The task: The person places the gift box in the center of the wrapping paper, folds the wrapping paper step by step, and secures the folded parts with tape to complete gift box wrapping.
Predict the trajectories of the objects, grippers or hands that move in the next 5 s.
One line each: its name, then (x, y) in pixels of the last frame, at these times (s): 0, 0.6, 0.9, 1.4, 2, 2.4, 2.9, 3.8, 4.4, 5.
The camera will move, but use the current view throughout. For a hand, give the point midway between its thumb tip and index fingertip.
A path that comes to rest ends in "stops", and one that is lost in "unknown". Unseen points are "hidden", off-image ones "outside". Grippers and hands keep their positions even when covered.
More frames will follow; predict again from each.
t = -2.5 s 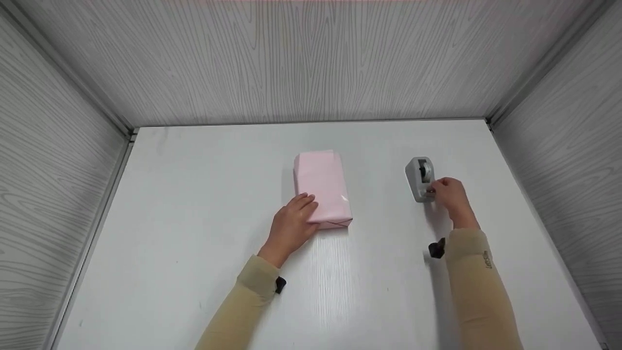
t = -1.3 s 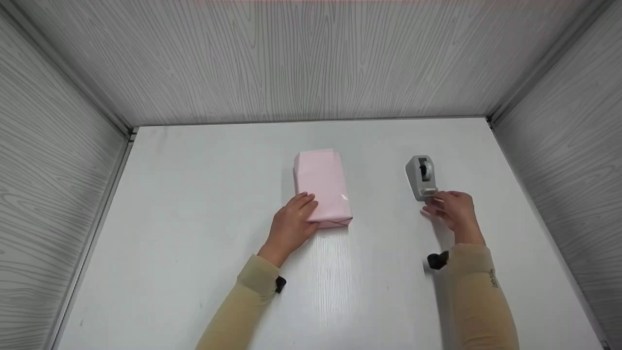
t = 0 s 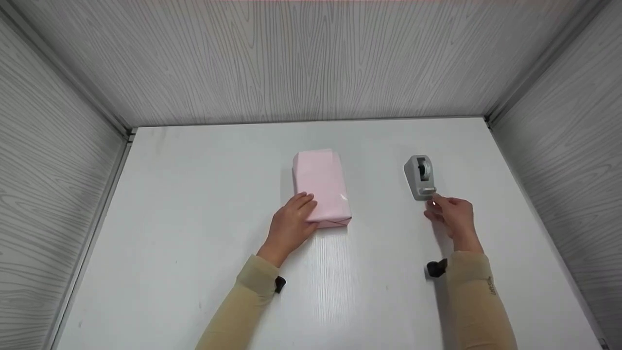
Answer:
strip of clear tape: (431, 198) (431, 197) (431, 197) (431, 195) (433, 200) (407, 210) (360, 224) (323, 224) stops
right hand: (431, 192) (429, 194) (428, 194) (429, 194) (432, 199) (402, 206) (356, 219) (318, 224) stops

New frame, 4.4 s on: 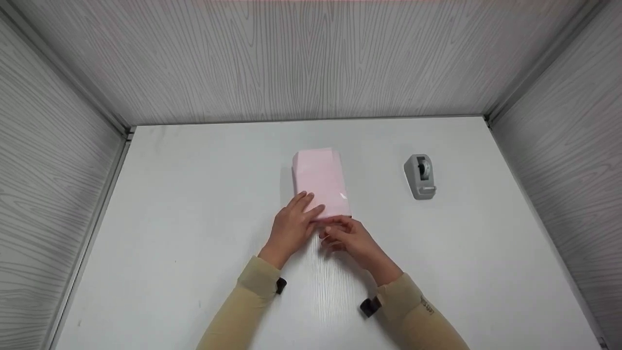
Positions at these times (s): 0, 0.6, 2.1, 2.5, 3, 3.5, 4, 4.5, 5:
left hand: (317, 209) (317, 208) (319, 210) (318, 210) (316, 209) (310, 204) (297, 193) stops
right hand: (320, 221) (321, 225) (320, 222) (318, 221) (326, 226) (353, 207) (340, 191) (339, 192) (346, 193)

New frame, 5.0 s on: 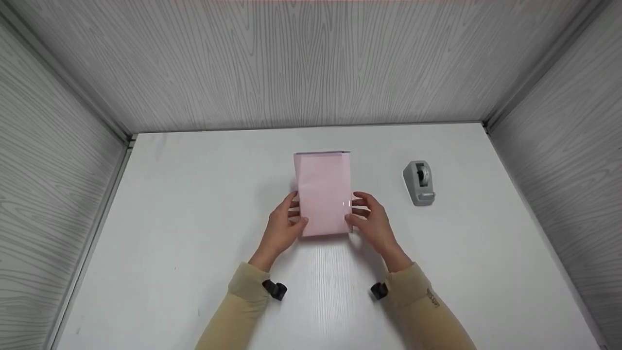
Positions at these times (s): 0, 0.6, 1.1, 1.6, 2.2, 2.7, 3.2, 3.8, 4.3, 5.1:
gift box in pink wrapping paper: (324, 194) (328, 205) stops

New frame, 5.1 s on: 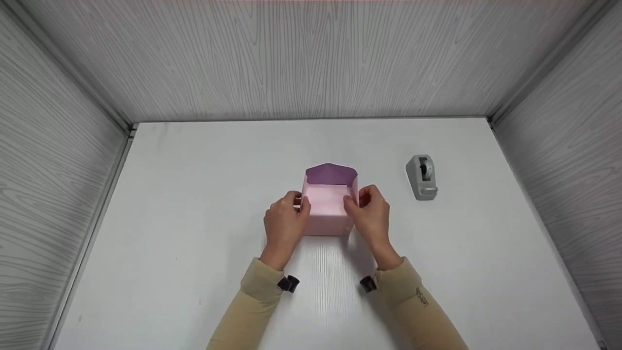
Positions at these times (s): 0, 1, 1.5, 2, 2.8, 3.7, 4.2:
right hand: (348, 193) (355, 197) (356, 204) (356, 200) (354, 185) (352, 171) (358, 194)

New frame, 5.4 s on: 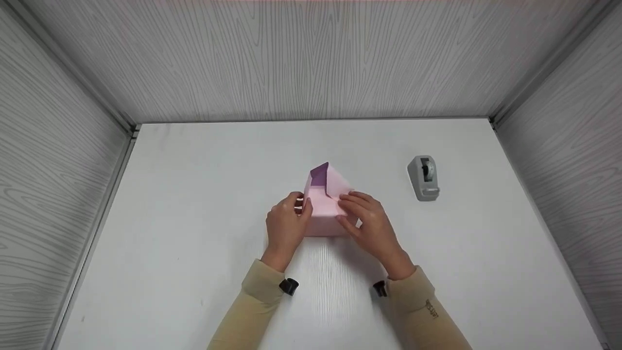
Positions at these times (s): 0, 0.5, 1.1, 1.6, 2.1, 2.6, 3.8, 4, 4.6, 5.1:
right hand: (334, 205) (323, 199) (347, 205) (343, 211) (327, 207) (330, 203) (350, 186) (344, 184) stops

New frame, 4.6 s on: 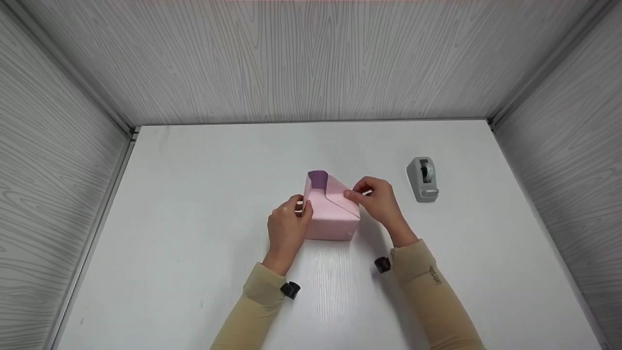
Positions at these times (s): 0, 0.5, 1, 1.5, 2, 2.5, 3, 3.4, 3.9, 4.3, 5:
right hand: (345, 189) (343, 188) (340, 185) (332, 179) (327, 173) (326, 167) (348, 194) (342, 208) stops

